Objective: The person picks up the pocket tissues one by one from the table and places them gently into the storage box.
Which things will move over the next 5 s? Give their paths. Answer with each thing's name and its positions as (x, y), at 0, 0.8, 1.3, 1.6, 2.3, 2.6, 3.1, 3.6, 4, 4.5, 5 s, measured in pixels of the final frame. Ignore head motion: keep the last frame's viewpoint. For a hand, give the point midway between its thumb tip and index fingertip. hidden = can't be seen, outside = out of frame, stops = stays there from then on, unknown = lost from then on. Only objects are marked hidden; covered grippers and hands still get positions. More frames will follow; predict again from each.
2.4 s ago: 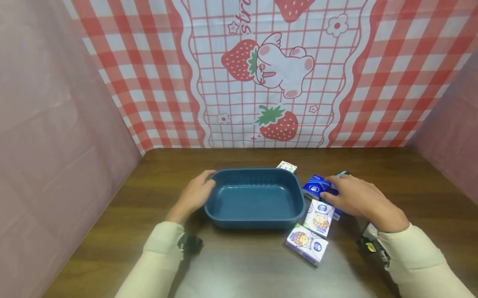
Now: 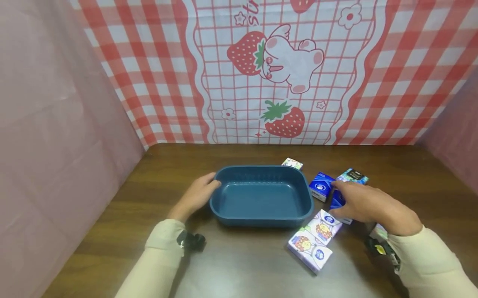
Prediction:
dark blue pocket tissue pack: (341, 207) (339, 204) (337, 198) (335, 195) (333, 193) (332, 193) (328, 189) (326, 188) (324, 187) (320, 187) (316, 186)
right hand: (331, 199) (326, 194) (327, 190) (326, 186) (325, 184) (324, 183) (322, 181) (321, 180) (318, 179) (315, 179) (310, 178)

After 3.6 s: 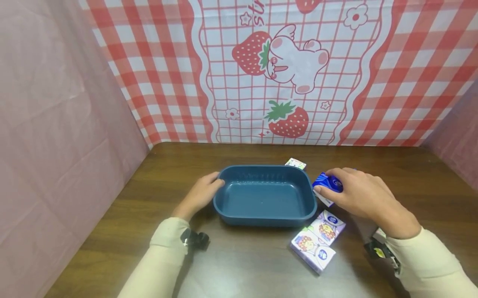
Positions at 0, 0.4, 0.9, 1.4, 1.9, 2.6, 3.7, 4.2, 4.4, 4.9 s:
dark blue pocket tissue pack: (330, 189) (328, 188) (323, 187) (320, 186) (313, 187) (302, 192) (284, 198) (279, 197) (276, 198) (271, 199)
right hand: (325, 181) (322, 179) (319, 179) (314, 179) (307, 178) (297, 184) (277, 194) (272, 194) (270, 195) (265, 197)

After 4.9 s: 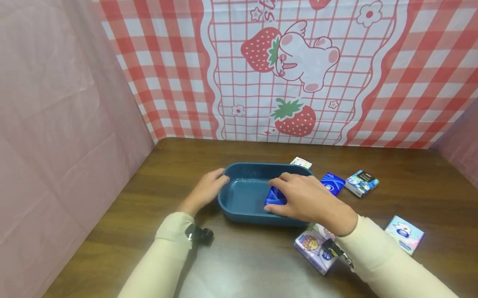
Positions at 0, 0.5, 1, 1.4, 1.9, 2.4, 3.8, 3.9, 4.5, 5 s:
dark blue pocket tissue pack: (277, 198) (270, 198) (261, 199) (258, 198) (253, 199) (249, 199) (243, 200) stops
right hand: (271, 196) (264, 195) (256, 196) (253, 197) (247, 197) (244, 196) (255, 200) (257, 200) (268, 198) (279, 202)

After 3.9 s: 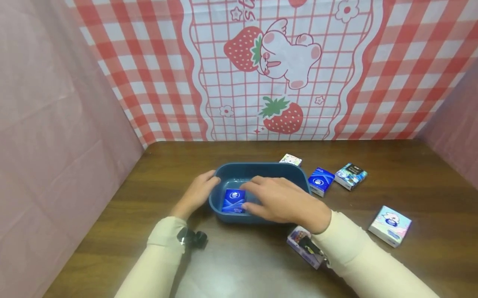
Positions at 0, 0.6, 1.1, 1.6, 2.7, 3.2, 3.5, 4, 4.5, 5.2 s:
right hand: (246, 199) (257, 197) (267, 200) (277, 204) (302, 223) (300, 231) (299, 235) (300, 239) (299, 245) (297, 246)

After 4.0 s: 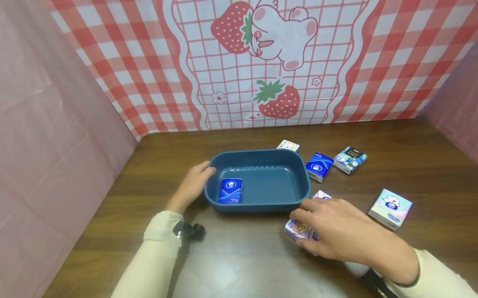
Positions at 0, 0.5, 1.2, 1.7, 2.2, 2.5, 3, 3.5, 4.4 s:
lilac cartoon pocket tissue pack: (307, 233) (305, 235) (304, 234) (304, 234) (304, 234) (304, 234) (303, 233) (302, 232) (297, 231)
right hand: (297, 230) (296, 235) (295, 236) (294, 236) (294, 234) (294, 234) (293, 233) (292, 232) (287, 231)

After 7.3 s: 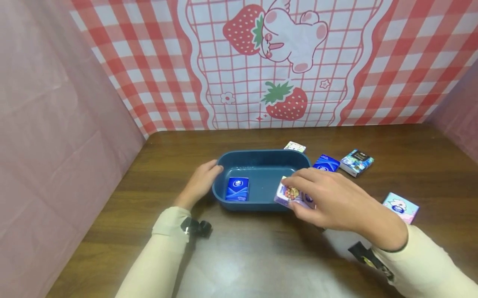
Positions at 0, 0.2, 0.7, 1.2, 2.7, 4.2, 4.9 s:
lilac cartoon pocket tissue pack: (297, 195) (294, 192) (288, 189) (283, 185) (268, 185) (263, 192) (263, 192)
right hand: (290, 196) (288, 193) (283, 188) (278, 185) (263, 185) (263, 187) (269, 183)

